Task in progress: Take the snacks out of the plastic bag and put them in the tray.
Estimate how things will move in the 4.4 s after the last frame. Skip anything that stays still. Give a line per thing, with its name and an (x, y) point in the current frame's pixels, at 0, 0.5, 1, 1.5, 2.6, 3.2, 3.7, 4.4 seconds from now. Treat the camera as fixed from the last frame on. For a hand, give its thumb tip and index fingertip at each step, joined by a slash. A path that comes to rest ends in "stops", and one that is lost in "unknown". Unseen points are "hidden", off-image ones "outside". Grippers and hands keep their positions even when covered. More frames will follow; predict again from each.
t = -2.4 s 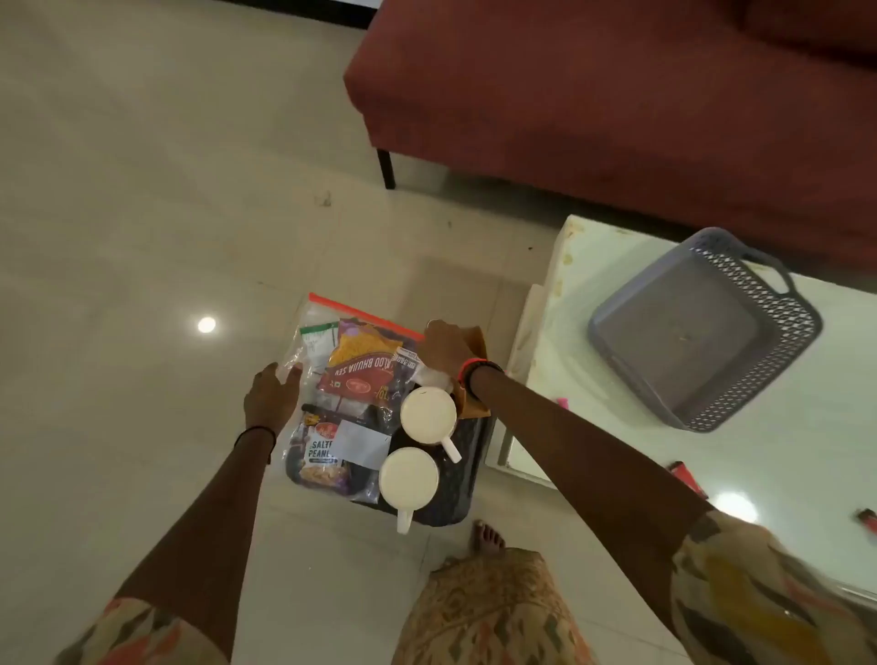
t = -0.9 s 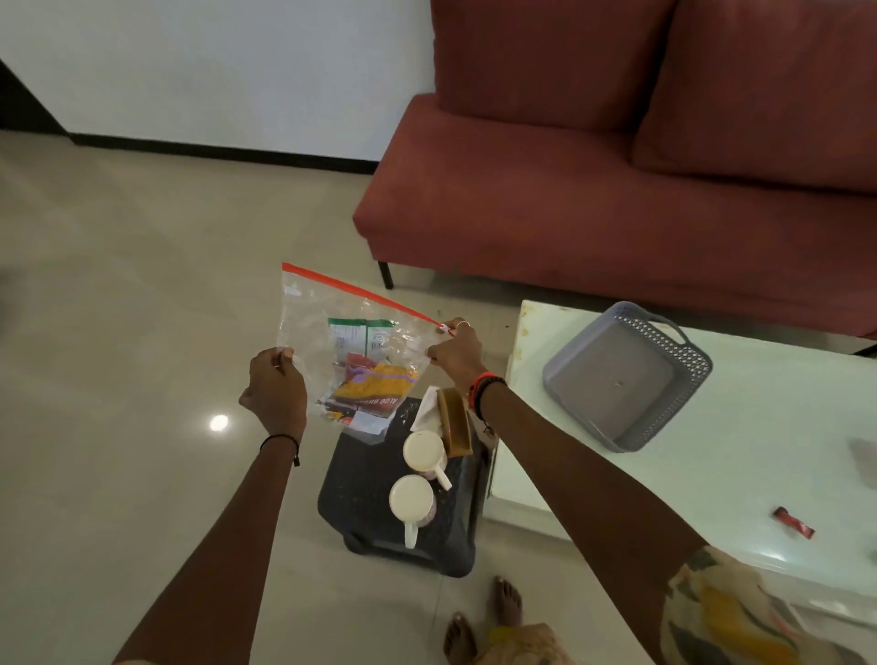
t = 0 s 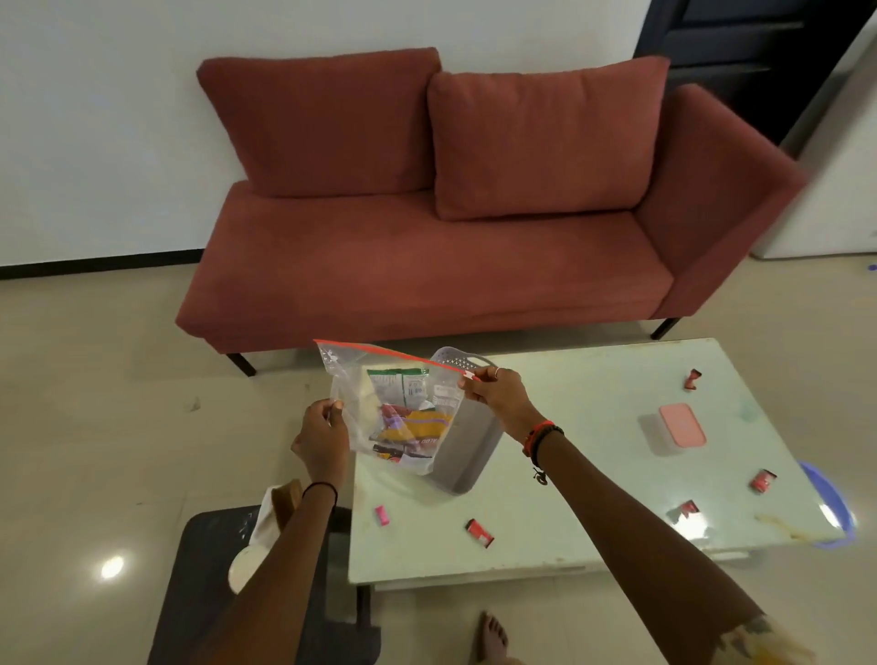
clear zip bag with red seal: (393, 403) (477, 401) (494, 397) (505, 397) (524, 353) (526, 386) (512, 380) (462, 399)
green and yellow snack packet: (397, 385) (453, 407) (464, 414) (475, 420) (496, 369) (498, 382) (500, 392) (443, 406)
yellow and red aloo bhujia packet: (412, 425) (485, 421) (491, 418) (507, 424) (530, 379) (544, 405) hidden hidden
left hand: (333, 405)/(333, 405) (404, 370)/(396, 350) (526, 340)/(522, 334) (494, 345)/(486, 343) (473, 337)/(479, 325) (511, 355)/(508, 363) (491, 346)/(485, 349) (424, 355)/(421, 359)
right hand: (458, 386)/(466, 384) (500, 358)/(500, 359) (532, 347)/(525, 349) (537, 323)/(531, 330) (572, 299)/(561, 296) (551, 311)/(538, 311) (553, 314)/(539, 306) (530, 419)/(524, 419)

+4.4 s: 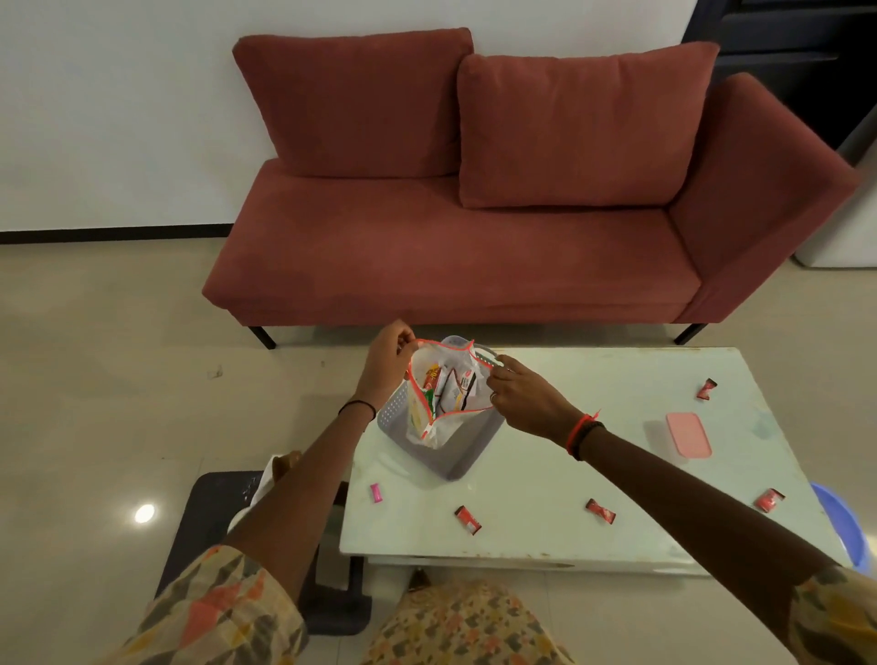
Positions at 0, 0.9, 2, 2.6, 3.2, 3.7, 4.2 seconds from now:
clear zip bag with red seal: (447, 388) (411, 367) (377, 325) (385, 332) (386, 332) (410, 361) (411, 366)
green and yellow snack packet: (429, 394) hidden (458, 297) (456, 348) stops
left hand: (413, 342)/(410, 346) (396, 328)/(393, 331) (359, 294)/(353, 299) (370, 300)/(363, 303) (369, 301)/(362, 304) (401, 321)/(395, 324) (399, 323)/(393, 326)
right hand: (513, 413)/(507, 413) (409, 388)/(408, 378) (471, 301)/(472, 297) (471, 340)/(466, 338) (435, 286)/(442, 288) (404, 362)/(409, 371) (405, 362)/(410, 365)

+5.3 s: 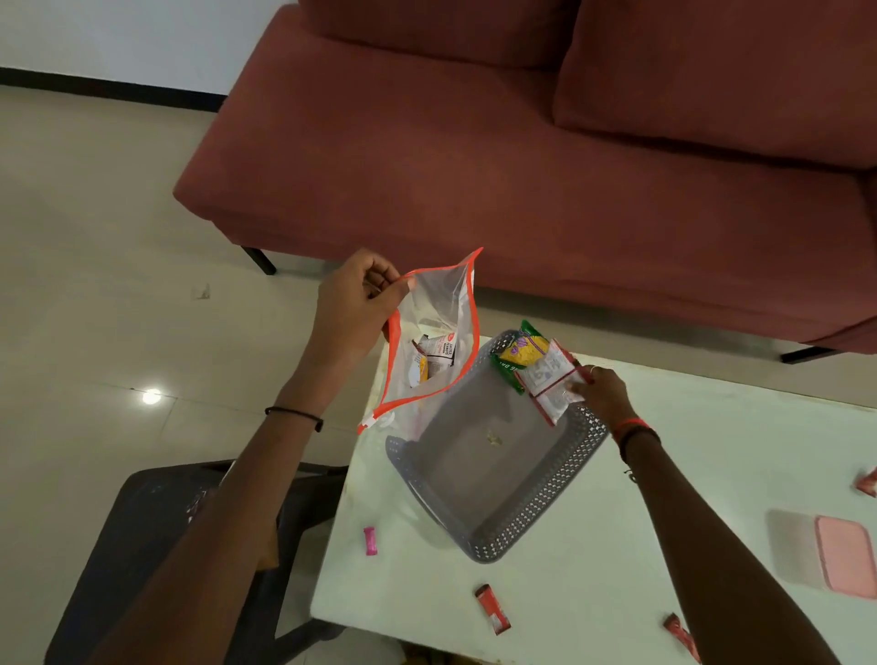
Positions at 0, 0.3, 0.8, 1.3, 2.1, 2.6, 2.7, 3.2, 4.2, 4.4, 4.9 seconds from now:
clear zip bag with red seal: (429, 346) (438, 336) (434, 340) (421, 387) (438, 479) (376, 425) (370, 410) (361, 366) (370, 375) (374, 394) (426, 484)
white and red snack packet: (552, 380) (555, 393) (560, 399) stops
yellow and red aloo bhujia packet: (419, 366) (438, 357) (422, 360) (421, 400) (429, 483) (419, 399) (470, 338) (529, 370) (516, 373) stops
salted peanuts packet: (438, 351) (456, 342) (441, 343) hidden hidden (378, 444) (370, 424) (369, 385) (372, 387) (376, 404) (426, 480)
left hand: (412, 277)/(396, 282) (420, 273)/(406, 278) (417, 278)/(403, 284) (417, 318)/(402, 323) (421, 380)/(406, 381) (369, 344)/(356, 344) (360, 336)/(348, 337) (348, 301)/(336, 306) (365, 319)/(354, 323) (375, 335)/(362, 340) (443, 403)/(432, 399)
right hand: (569, 389)/(573, 386) (570, 398)/(572, 390) (585, 407)/(598, 403) (430, 380)/(412, 374) (419, 450)/(420, 444) (477, 380)/(453, 376) (518, 348)/(492, 341) (548, 372)/(548, 378) (541, 337)/(549, 331) (499, 300)/(501, 296) (444, 458)/(460, 470)

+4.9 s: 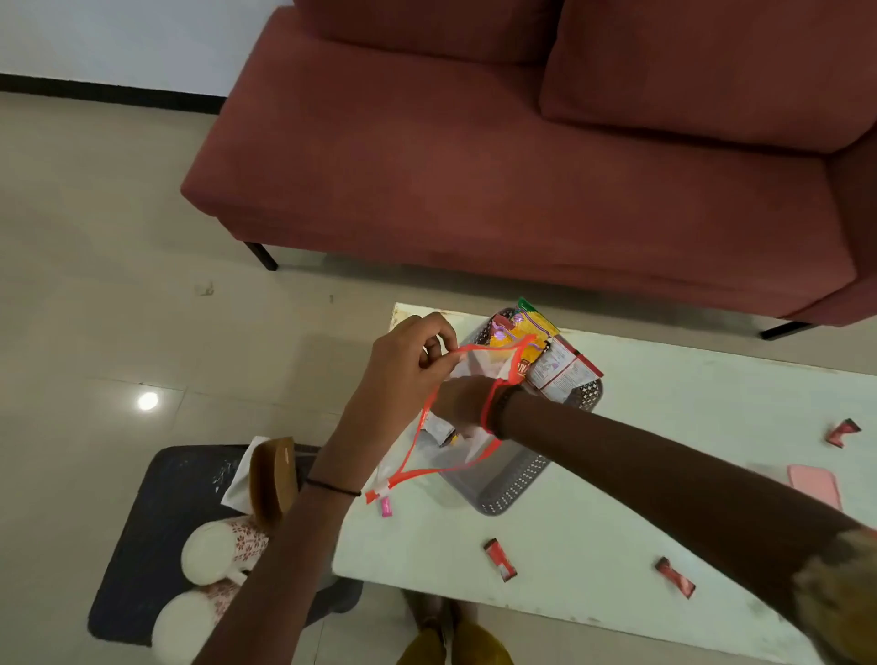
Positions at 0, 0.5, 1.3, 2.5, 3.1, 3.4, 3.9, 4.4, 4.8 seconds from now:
clear zip bag with red seal: (445, 418) (477, 446) (484, 411) (470, 359) (446, 337) (451, 342) (454, 361) (464, 374) (462, 397)
salted peanuts packet: (441, 429) (451, 389) (471, 307) (568, 215) (556, 399) (543, 401) (545, 391) stops
left hand: (458, 349)/(448, 346) (476, 367)/(465, 361) (419, 305)/(416, 300) (460, 296)/(462, 292) (448, 294)/(448, 289) (450, 300)/(451, 296) (446, 314)/(448, 310) (457, 331)/(460, 324) (429, 338)/(428, 334)
right hand: (456, 410)/(471, 417) (463, 437)/(464, 433) (533, 283)/(517, 286) (624, 217)/(619, 196) (579, 379)/(569, 377) (561, 373)/(556, 377) (568, 372)/(559, 372) (491, 412)/(516, 341) (514, 378)/(506, 377)

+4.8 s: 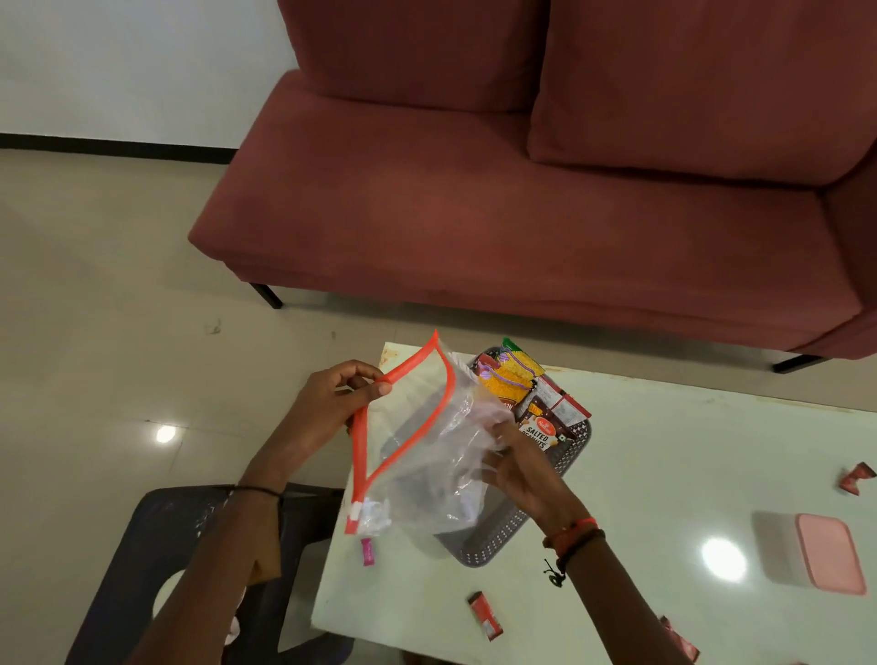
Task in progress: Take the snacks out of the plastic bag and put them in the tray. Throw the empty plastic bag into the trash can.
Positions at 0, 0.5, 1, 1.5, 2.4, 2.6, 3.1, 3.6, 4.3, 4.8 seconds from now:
clear zip bag with red seal: (425, 446) (455, 470) (447, 530) outside outside outside outside outside outside outside
left hand: (388, 387)/(386, 383) (436, 516)/(448, 491) (437, 540)/(421, 548) outside outside outside outside outside outside outside
right hand: (483, 424)/(476, 423) (489, 445)/(468, 430) (478, 560)/(498, 455) outside outside outside outside outside outside outside

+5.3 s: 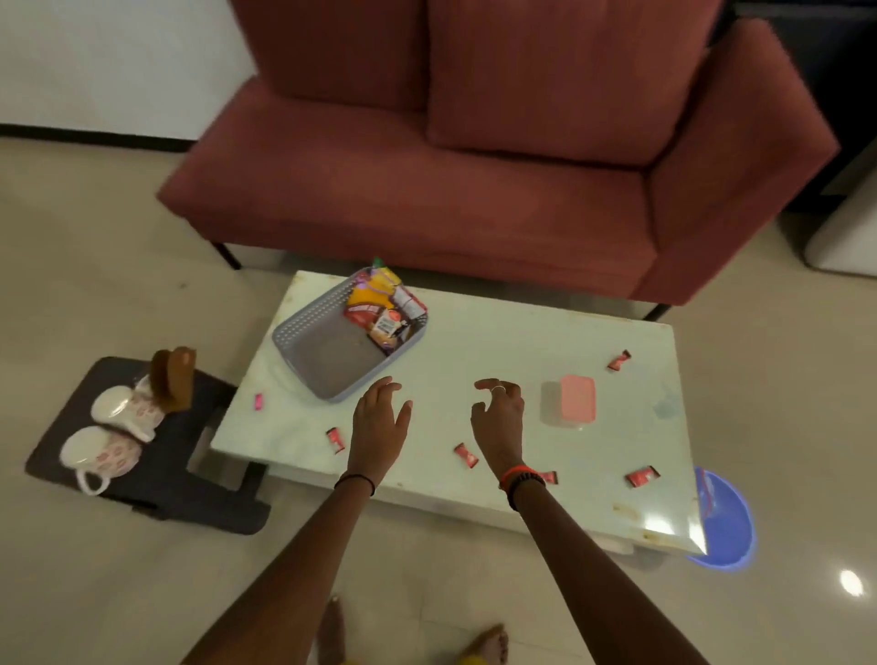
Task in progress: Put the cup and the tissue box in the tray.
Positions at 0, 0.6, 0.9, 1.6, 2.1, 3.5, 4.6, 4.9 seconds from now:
white floral mug: (99, 452) (99, 452) (99, 452) (98, 448) (84, 458) (222, 329) (336, 316) (338, 311)
white floral mug: (126, 409) (126, 409) (126, 409) (118, 409) (127, 413) (297, 342) (356, 342) (357, 340)
left hand: (401, 403)/(395, 387) (164, 438)/(162, 428) (89, 461)/(78, 452) (113, 455)/(71, 437) (100, 458)/(59, 446) (234, 343)/(208, 315) (343, 327)/(330, 299) (342, 325)/(331, 294)
right hand: (483, 411)/(470, 389) (241, 415)/(239, 400) (166, 423)/(174, 417) (103, 425)/(102, 387) (110, 428)/(101, 395) (266, 356)/(299, 321) (337, 346)/(364, 321) (337, 344)/(363, 320)

